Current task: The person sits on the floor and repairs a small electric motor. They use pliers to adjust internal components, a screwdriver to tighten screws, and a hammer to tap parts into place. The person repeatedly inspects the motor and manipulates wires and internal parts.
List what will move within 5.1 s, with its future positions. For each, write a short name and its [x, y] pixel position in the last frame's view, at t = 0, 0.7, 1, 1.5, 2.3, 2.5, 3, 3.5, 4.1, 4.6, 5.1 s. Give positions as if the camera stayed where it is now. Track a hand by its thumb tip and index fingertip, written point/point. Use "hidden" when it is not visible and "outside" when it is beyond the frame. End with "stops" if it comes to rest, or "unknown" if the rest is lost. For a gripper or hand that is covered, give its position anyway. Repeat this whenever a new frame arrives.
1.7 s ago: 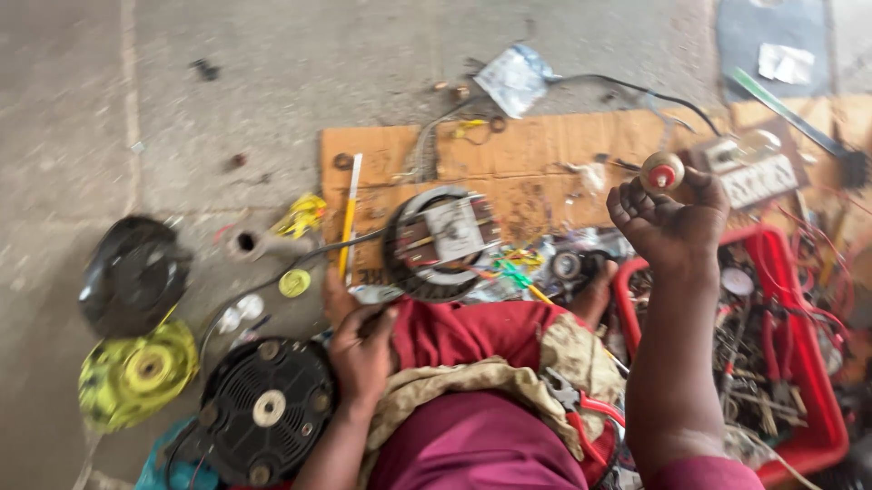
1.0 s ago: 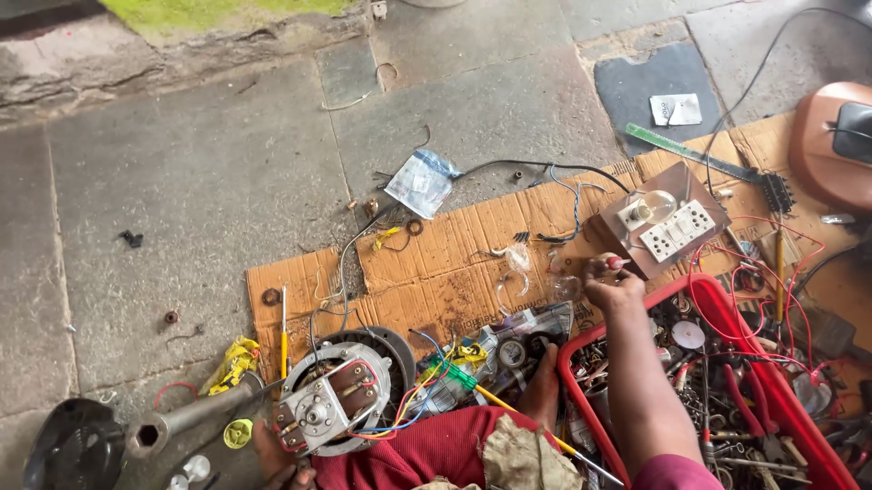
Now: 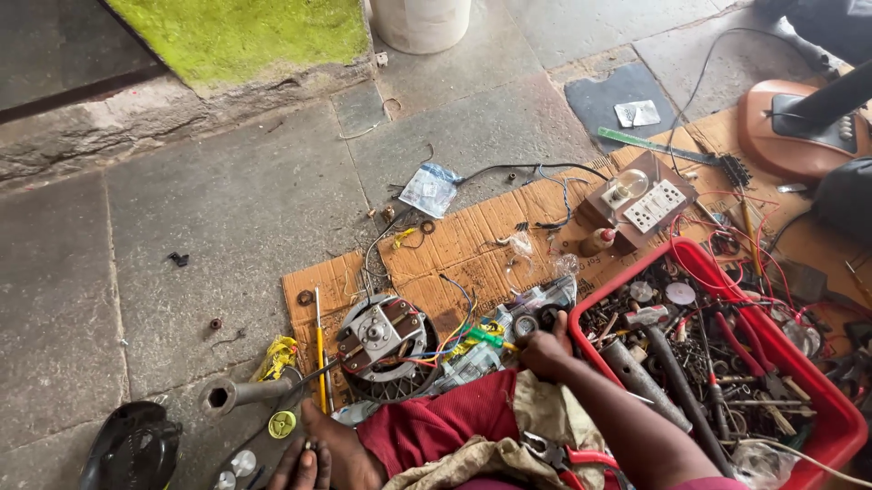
green-handled screwdriver with yellow shaft: [515, 348] [580, 313] [578, 306] [601, 309] [610, 305] [606, 304] [611, 307] stops
left hand: [305, 438]/[300, 424] [350, 347]/[350, 335] [366, 336]/[367, 328] [368, 332]/[366, 325] [372, 333]/[369, 322] [373, 329]/[372, 315] [367, 331]/[373, 312] [370, 329]/[369, 315] [369, 331]/[373, 314] [370, 330]/[367, 315] [370, 333]/[376, 317]
right hand: [513, 353]/[506, 351] [589, 294]/[584, 288] [594, 294]/[585, 277] [606, 298]/[597, 282] [603, 297]/[593, 279] [600, 299]/[589, 283] [599, 300]/[589, 283] [599, 302]/[589, 283] [596, 303]/[584, 286] stops

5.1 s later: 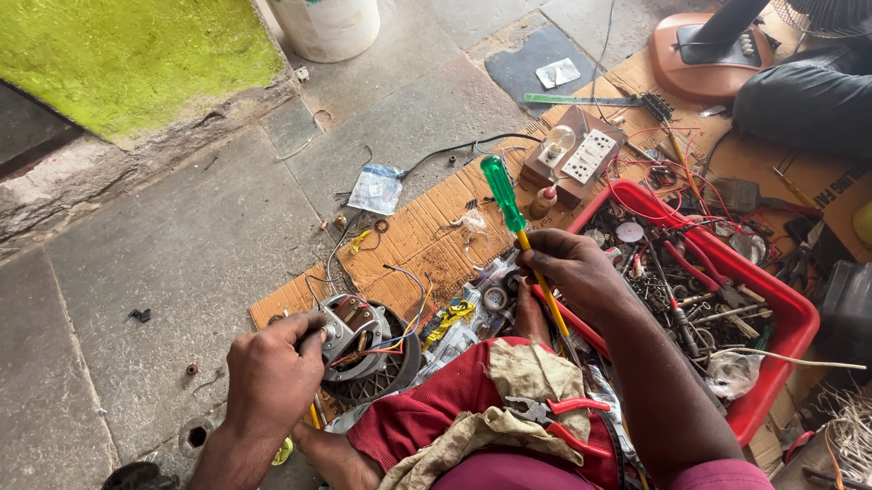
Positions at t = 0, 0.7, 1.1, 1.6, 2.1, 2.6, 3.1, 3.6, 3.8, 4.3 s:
green-handled screwdriver with yellow shaft: [530, 253] [531, 256] [530, 256] [528, 257] [526, 258] [534, 247] [362, 204] [177, 260] [185, 263] [187, 265]
left hand: [320, 332]/[323, 316] [316, 333]/[320, 319] [318, 330]/[317, 319] [317, 331]/[314, 318] [311, 330]/[308, 320] [318, 327]/[318, 311] [333, 323]/[323, 284] [317, 314]/[311, 290] stops
right hand: [528, 255]/[520, 243] [529, 258]/[519, 247] [527, 257]/[518, 246] [526, 258]/[515, 248] [523, 260]/[514, 249] [527, 247]/[518, 234] [360, 158]/[340, 159] [182, 272]/[153, 262] [185, 274]/[153, 252] [187, 276]/[154, 252]

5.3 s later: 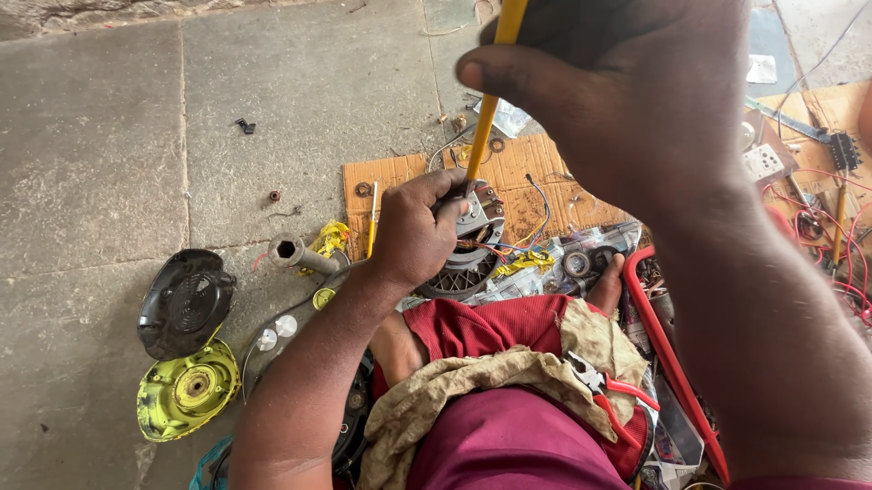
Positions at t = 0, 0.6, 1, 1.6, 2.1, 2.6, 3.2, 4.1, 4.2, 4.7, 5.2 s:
green-handled screwdriver with yellow shaft: [500, 54] [497, 56] [490, 55] [512, 55] [501, 65] [491, 69] [496, 69] [504, 67] [504, 68] [509, 69] [518, 71]
right hand: [486, 70]/[509, 47] [459, 52]/[488, 37] [470, 58]/[494, 37] [467, 85]/[500, 62] [480, 81]/[478, 48] [483, 86]/[487, 57] [488, 90]/[489, 51] [490, 89]/[487, 52] [488, 89]/[487, 54] [482, 95]/[486, 50] [484, 91]/[495, 53]

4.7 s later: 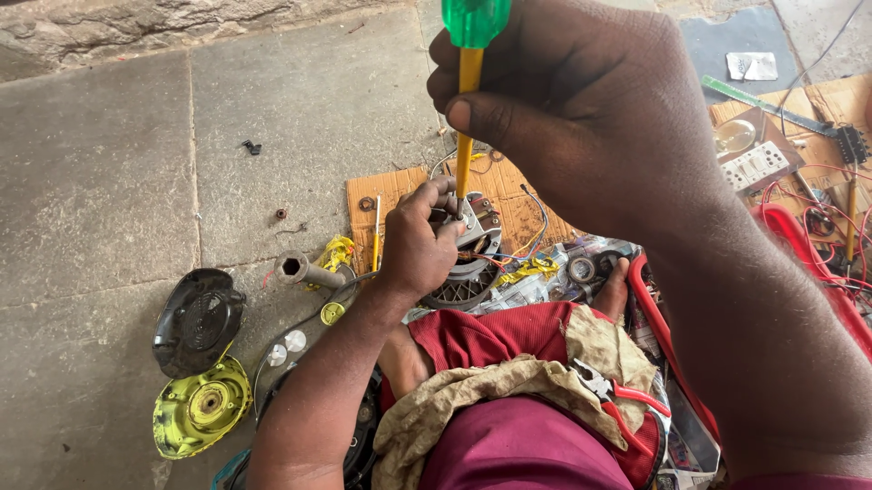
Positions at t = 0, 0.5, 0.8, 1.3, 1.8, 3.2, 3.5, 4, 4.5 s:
green-handled screwdriver with yellow shaft: [469, 88] [476, 91] [476, 93] [475, 91] [472, 92] [717, 348] [714, 366] [645, 369] [645, 369]
grey electric motor: [469, 234] [469, 234] [469, 234] [469, 234] [469, 234] [461, 237] [463, 236] [451, 237] [470, 222]
left hand: [460, 221]/[455, 182] [463, 223]/[455, 187] [464, 224]/[457, 190] [463, 224]/[458, 190] [463, 224]/[455, 188] [454, 225]/[460, 199] [451, 228]/[457, 204] [467, 298]/[440, 219] [494, 258]/[472, 198]
right hand: [452, 111]/[452, 69] [452, 108]/[460, 72] [458, 115]/[466, 71] [459, 114]/[465, 73] [457, 116]/[464, 78] [710, 336]/[716, 323] [705, 355]/[714, 346] [623, 406]/[627, 399] [617, 428]/[620, 423]

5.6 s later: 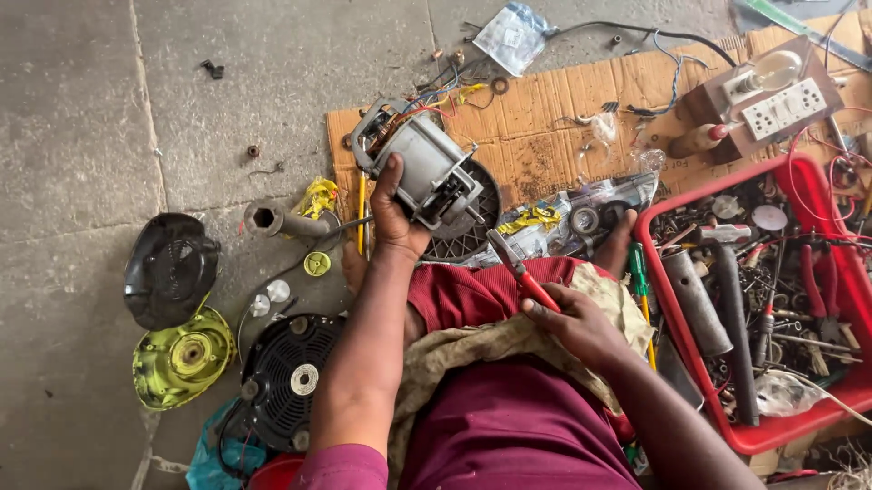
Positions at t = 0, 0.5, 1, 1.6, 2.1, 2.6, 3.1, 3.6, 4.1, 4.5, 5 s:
green-handled screwdriver with yellow shaft: [647, 324] [647, 324] [647, 324] [647, 324] [647, 324] [647, 324] [665, 332] [782, 171] [638, 17] [538, 13] [503, 17]
grey electric motor: [416, 163] [416, 165] [415, 166] [416, 170] [422, 143] [455, 187] [451, 191] [457, 192] stops
red-handled pliers: [526, 279] [518, 269] [514, 267] [510, 280] [588, 355] [600, 339] stops
left hand: [394, 157]/[418, 144] [393, 160]/[419, 149] [400, 169]/[427, 156] [400, 172]/[428, 157] [437, 182]/[407, 131] [484, 236]/[446, 157] [452, 211]/[399, 132] [453, 182]/[437, 138] [451, 181]/[443, 158] [456, 186]/[441, 159] [459, 190]/[458, 171]
right hand: [528, 307]/[530, 288] [512, 295]/[519, 289] [513, 301]/[515, 291] [527, 303]/[515, 316] [601, 402]/[603, 389] [669, 315]/[674, 312] [663, 319]/[666, 309] [806, 154]/[784, 141] [645, 9]/outside [549, 32]/outside [527, 33]/outside

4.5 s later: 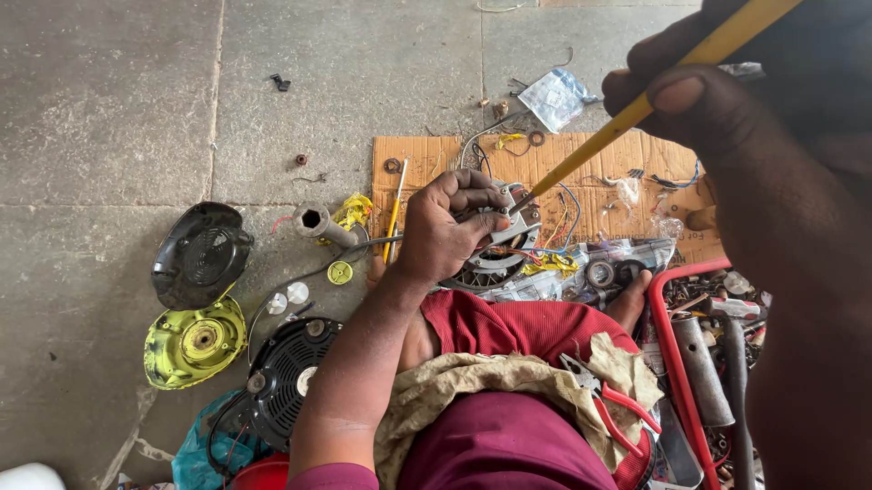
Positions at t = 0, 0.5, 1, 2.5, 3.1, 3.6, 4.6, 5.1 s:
green-handled screwdriver with yellow shaft: [674, 79] [640, 77] [624, 76] [626, 378] hidden hidden [857, 395] [761, 344]
grey electric motor: [505, 225] [509, 223] [508, 223] [525, 225] [525, 225] [525, 225] [500, 221] [537, 219]
beige cloth rag: [507, 373] [507, 373] [507, 373] [543, 368] outside hidden hidden outside
left hand: [504, 216]/[494, 190] [507, 220]/[510, 203] [508, 219]/[510, 202] [476, 345]/[502, 336] [606, 303]/[608, 273] [481, 224]/[477, 180] [492, 213]/[492, 187] [518, 232]/[506, 174]
right hand: [675, 95]/[660, 56] [654, 93]/[633, 52] [629, 97]/[623, 81] [569, 443]/[534, 357] [827, 390]/[867, 388] [766, 359]/[794, 353] [844, 362]/[837, 341] [711, 329]/[728, 319]

